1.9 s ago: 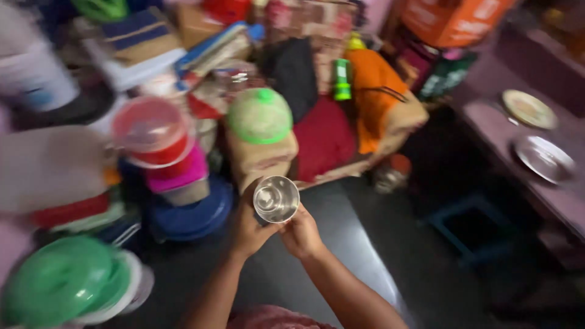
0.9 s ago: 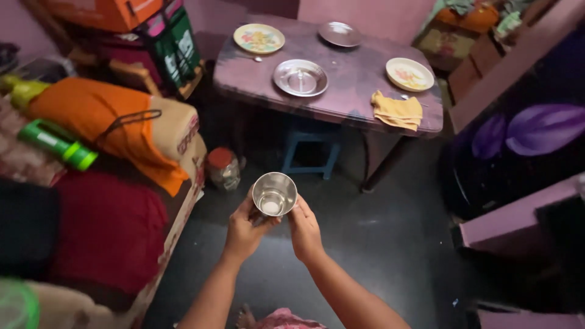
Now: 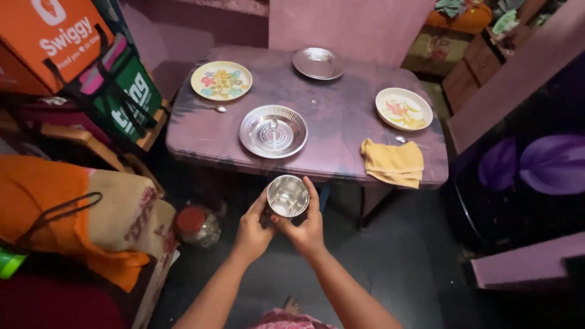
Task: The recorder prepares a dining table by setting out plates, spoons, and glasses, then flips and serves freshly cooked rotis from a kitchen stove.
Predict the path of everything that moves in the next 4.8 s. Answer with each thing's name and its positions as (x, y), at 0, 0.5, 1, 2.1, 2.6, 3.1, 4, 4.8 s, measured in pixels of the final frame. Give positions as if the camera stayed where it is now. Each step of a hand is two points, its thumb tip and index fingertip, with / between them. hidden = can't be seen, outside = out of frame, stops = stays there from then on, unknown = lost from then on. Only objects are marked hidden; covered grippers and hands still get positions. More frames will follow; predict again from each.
steel tumbler: (287, 197) (334, 153) (357, 120) (378, 116) (375, 114) (375, 114) (375, 114) hidden
steel spoon: (273, 131) (273, 131) (270, 124) (318, 122) (316, 131) (312, 137) (312, 137) hidden
left hand: (283, 220)/(271, 185) (284, 165)/(282, 153) (273, 142)/(268, 140) (317, 137)/(314, 137) (315, 143)/(315, 145) (315, 110)/(303, 97) (184, 173)/(126, 168) outside
right hand: (274, 217)/(306, 178) (320, 160)/(349, 137) (340, 118)/(374, 106) (370, 115)/(392, 104) (371, 102)/(384, 83) (343, 90)/(355, 68) (210, 144)/(219, 101) outside

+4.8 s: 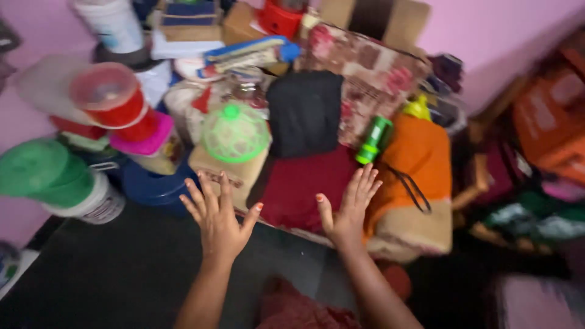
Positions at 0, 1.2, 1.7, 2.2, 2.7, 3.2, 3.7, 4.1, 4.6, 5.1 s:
left hand: (260, 205)/(222, 172) (45, 142)/outside outside outside outside outside outside outside outside outside/(26, 162)
right hand: (318, 195)/(360, 170) (95, 116)/(106, 78) outside outside outside outside outside outside outside (19, 199)/(57, 176)

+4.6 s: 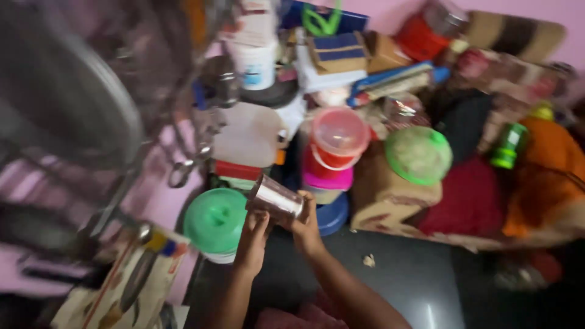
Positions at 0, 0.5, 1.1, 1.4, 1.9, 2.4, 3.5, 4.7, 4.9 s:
steel tumbler: (276, 200) (416, 225) outside outside outside outside outside outside outside
left hand: (263, 215)/(267, 211) (422, 240)/(410, 214) outside outside outside outside outside outside outside
right hand: (285, 218)/(299, 192) (397, 249)/(420, 222) outside outside outside outside outside outside outside

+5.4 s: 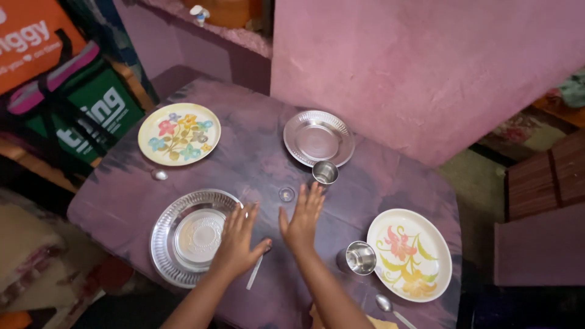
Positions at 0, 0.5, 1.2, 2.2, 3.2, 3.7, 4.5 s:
left hand: (270, 241)/(255, 202) (186, 267)/(147, 237) outside unknown
right hand: (281, 208)/(305, 185) (212, 237)/(235, 203) outside unknown

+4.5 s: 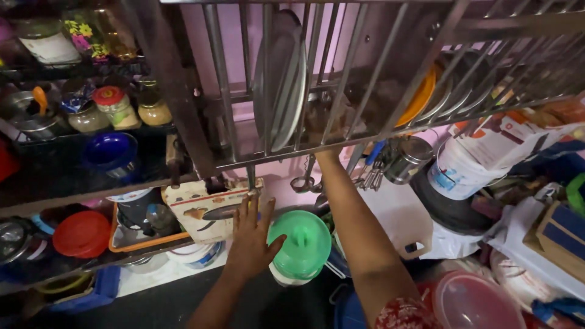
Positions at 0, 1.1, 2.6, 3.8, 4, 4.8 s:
steel tumbler: (322, 110) (299, 181) outside hidden hidden hidden
left hand: (286, 236)/(271, 199) (259, 274)/(252, 227) outside unknown
right hand: (300, 110)/(311, 95) (292, 176)/(333, 166) outside unknown

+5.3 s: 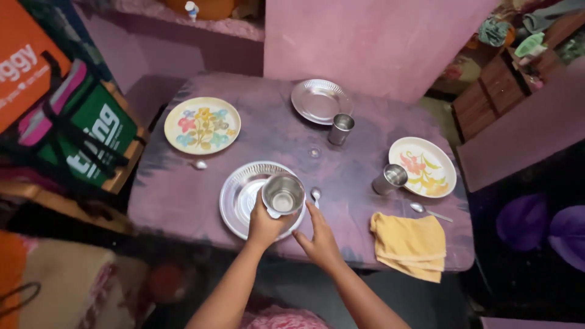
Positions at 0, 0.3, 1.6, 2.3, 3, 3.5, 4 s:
steel tumbler: (282, 196) (237, 153) (238, 133) hidden hidden hidden hidden
left hand: (294, 213)/(270, 184) (252, 170)/(226, 150) (290, 185)/(264, 159) (424, 313)/(415, 261) outside outside outside
right hand: (293, 232)/(308, 201) (274, 226)/(276, 213) (304, 199)/(337, 177) outside outside outside unknown

